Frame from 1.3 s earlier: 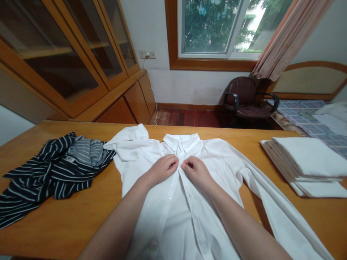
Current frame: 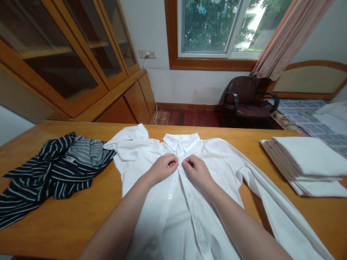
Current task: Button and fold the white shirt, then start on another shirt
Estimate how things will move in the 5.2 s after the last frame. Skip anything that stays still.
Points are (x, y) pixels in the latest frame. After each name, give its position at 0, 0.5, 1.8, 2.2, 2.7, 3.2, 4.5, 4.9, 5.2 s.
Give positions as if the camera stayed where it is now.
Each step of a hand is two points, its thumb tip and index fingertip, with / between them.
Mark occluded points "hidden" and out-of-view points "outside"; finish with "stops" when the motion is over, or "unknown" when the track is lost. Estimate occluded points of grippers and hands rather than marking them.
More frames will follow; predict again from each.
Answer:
left hand: (177, 164)/(176, 167) (176, 164)/(177, 167) (176, 164)/(176, 167) (175, 164)/(176, 167) (176, 165)/(176, 167) (175, 164)/(176, 167) (173, 158)/(179, 150) stops
right hand: (184, 163)/(184, 166) (182, 167)/(181, 165) (182, 165)/(181, 165) (182, 167)/(181, 166) (181, 166)/(183, 167) (181, 166)/(183, 168) (181, 167)/(177, 160) stops

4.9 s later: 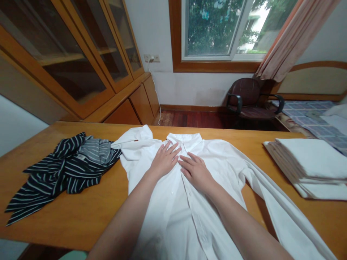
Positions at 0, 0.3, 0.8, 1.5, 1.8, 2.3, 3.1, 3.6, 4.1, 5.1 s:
white button-up shirt: (185, 203) (186, 203) (188, 200) (190, 194) (191, 190) (191, 183) (190, 188) (188, 189) (188, 190) (189, 195)
left hand: (177, 157)/(181, 149) (177, 156)/(182, 149) (177, 153)/(181, 146) (177, 148)/(180, 141) (177, 145)/(180, 138) (175, 141)/(179, 135) (177, 160)/(180, 160) (176, 161)/(180, 162) (176, 161)/(180, 162) (180, 162)/(186, 149)
right hand: (183, 169)/(177, 162) (183, 168)/(179, 160) (186, 164)/(183, 155) (204, 160)/(203, 150) (203, 155)/(201, 146) (201, 149)/(200, 141) (203, 152)/(199, 149) (212, 212)/(209, 204) (229, 210)/(222, 206) (213, 209)/(203, 202)

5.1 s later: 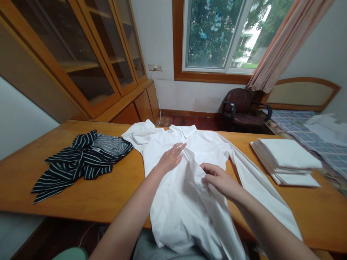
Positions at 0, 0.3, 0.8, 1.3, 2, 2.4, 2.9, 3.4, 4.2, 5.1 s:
left hand: (180, 156)/(186, 144) (180, 156)/(184, 150) (194, 191)/(195, 189) outside (176, 158)/(179, 159) (175, 161)/(178, 161) (177, 160)/(178, 162) (178, 161)/(176, 161) (178, 161)/(176, 161) (178, 161)/(179, 162)
right hand: (206, 182)/(199, 178) (200, 178)/(195, 172) (202, 167)/(199, 158) (195, 175)/(191, 166) (197, 175)/(192, 165) (191, 162)/(190, 162) (186, 158)/(183, 158) (186, 163)/(180, 161) (180, 175)/(180, 171) (187, 170)/(186, 169)

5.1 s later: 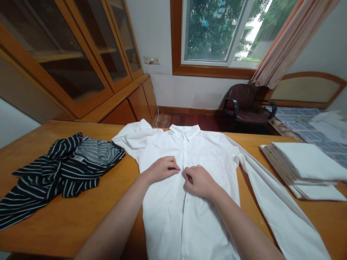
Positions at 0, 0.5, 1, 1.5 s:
right hand: (190, 182)/(189, 181) (193, 179)/(187, 169) (194, 177)/(188, 168) (195, 174)/(186, 172)

